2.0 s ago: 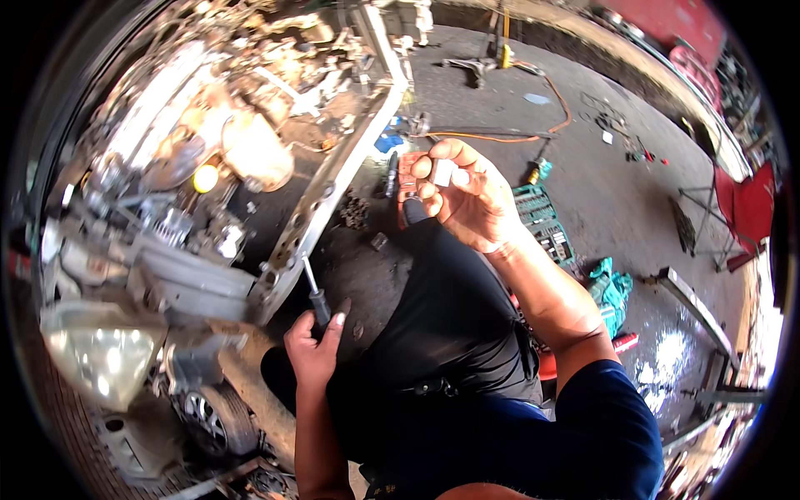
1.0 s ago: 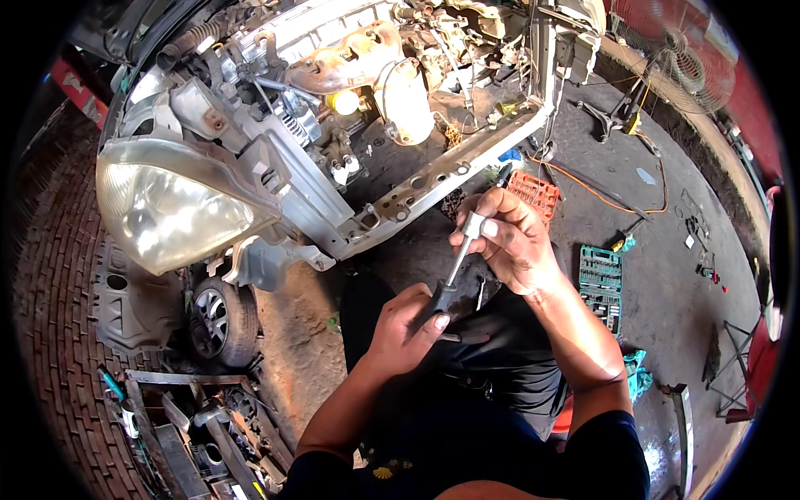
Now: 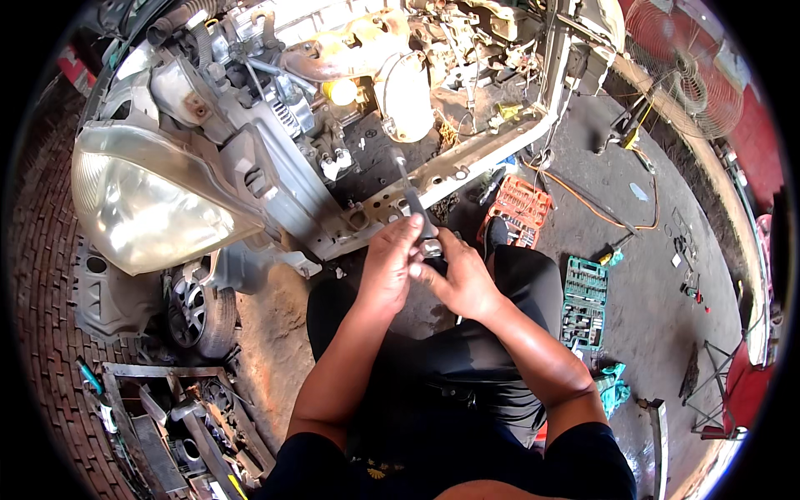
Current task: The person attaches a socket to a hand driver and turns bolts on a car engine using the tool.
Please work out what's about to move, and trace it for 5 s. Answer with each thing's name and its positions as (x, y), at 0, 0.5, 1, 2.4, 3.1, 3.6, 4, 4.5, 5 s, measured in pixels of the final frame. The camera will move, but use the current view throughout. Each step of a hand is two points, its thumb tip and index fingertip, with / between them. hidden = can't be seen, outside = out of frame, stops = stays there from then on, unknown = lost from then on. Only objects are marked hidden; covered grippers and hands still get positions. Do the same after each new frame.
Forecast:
black-handled socket driver: (418, 206) (409, 87) (386, 51) (383, 58) stops
small chrome socket: (398, 156) (347, 70) (350, 41) (352, 43) (355, 43) (350, 42) (356, 41) (351, 41) (349, 41)
left hand: (414, 213)/(430, 229) (416, 203)/(419, 209) (429, 218)/(438, 220) (410, 202)/(424, 203) (412, 196)/(415, 196) (417, 193)/(417, 198) stops
right hand: (410, 272)/(427, 236) (410, 100)/(422, 92) (389, 56)/(408, 63) (381, 59)/(392, 59) (386, 69)/(391, 75) (381, 57)/(392, 58) (388, 63)/(396, 67) (389, 52)/(392, 61) (379, 57)/(395, 58)

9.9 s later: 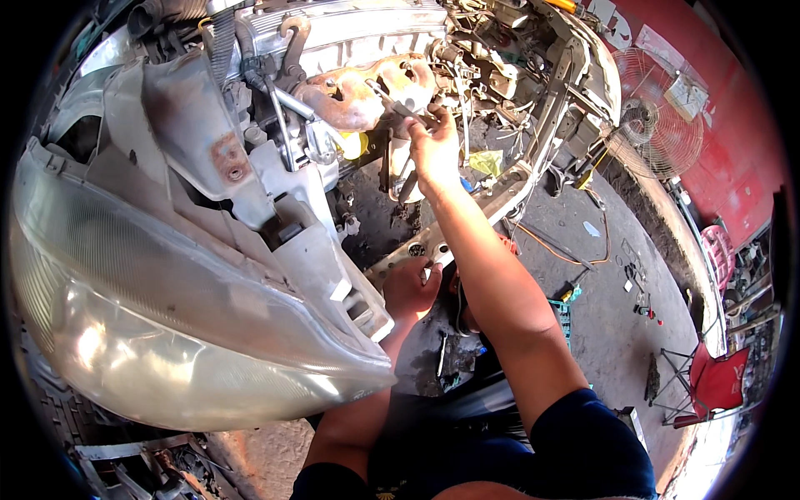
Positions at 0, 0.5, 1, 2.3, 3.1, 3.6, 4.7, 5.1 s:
black-handled socket driver: (408, 112) (400, 116) (401, 115) (444, 93) (435, 94) (442, 91) (441, 90) (435, 96)
small chrome socket: (374, 85) (366, 88) (369, 88) (408, 70) stops
right hand: (404, 117)/(415, 114) (414, 114)/(411, 117) (411, 113)/(414, 113) (444, 98)/(454, 95) (436, 102)/(443, 89) (448, 96)/(455, 94) (446, 95)/(459, 91) (437, 102)/(444, 107)

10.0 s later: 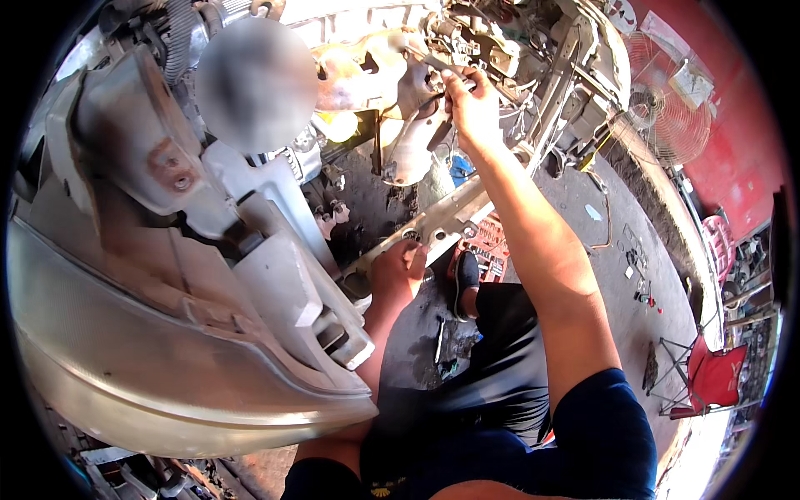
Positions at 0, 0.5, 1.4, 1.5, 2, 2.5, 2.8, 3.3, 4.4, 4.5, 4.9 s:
black-handled socket driver: (442, 67) (482, 202) (488, 224) (486, 222) (464, 233) (469, 201) (501, 157) (438, 112) (350, 94) (348, 100) (345, 104)
small chrome socket: (400, 43) (439, 180) (447, 212) (443, 207) (433, 189) (439, 145) (480, 105) hidden (317, 69) (319, 70) (312, 71)
left hand: (421, 249)/(416, 249) (381, 242)/(387, 235) (395, 209)/(415, 190) (396, 206)/(419, 182) (413, 190)/(391, 158) (396, 237)/(389, 223) (346, 321)/(346, 302) (374, 263)/(379, 254) (385, 245)/(398, 248) stops
right hand: (446, 69)/(450, 72) (500, 203)/(488, 194) (502, 233)/(495, 218) (500, 235)/(493, 220) (473, 251)/(467, 234) (489, 217)/(474, 205) (515, 173)/(503, 175) (448, 126)/(441, 122) (355, 105)/(374, 109) (346, 115)/(370, 110) (346, 115)/(368, 117)

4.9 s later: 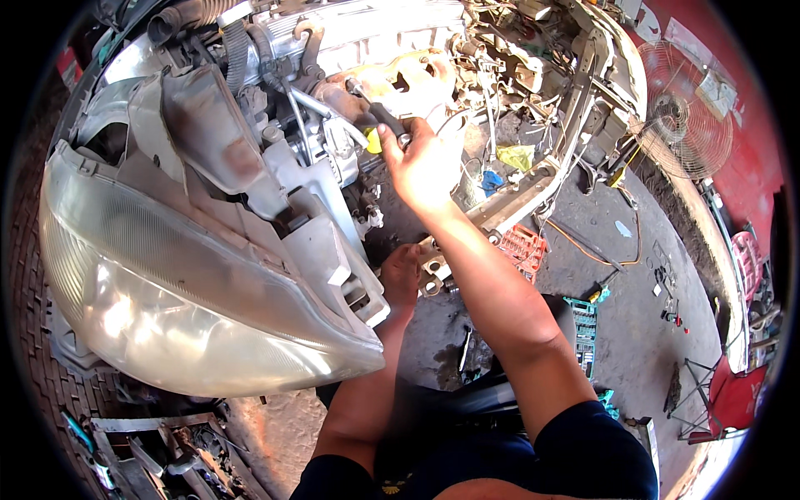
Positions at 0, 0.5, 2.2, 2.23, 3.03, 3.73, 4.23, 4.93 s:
black-handled socket driver: (384, 116) (399, 106) (389, 109) (386, 110) (392, 115) stops
right hand: (385, 126)/(405, 129) (395, 118)/(409, 126) (388, 117)/(400, 118) (385, 117)/(397, 118) (402, 111)/(395, 130) (389, 123)/(401, 129) (406, 116)/(396, 128) (392, 124)/(400, 130)

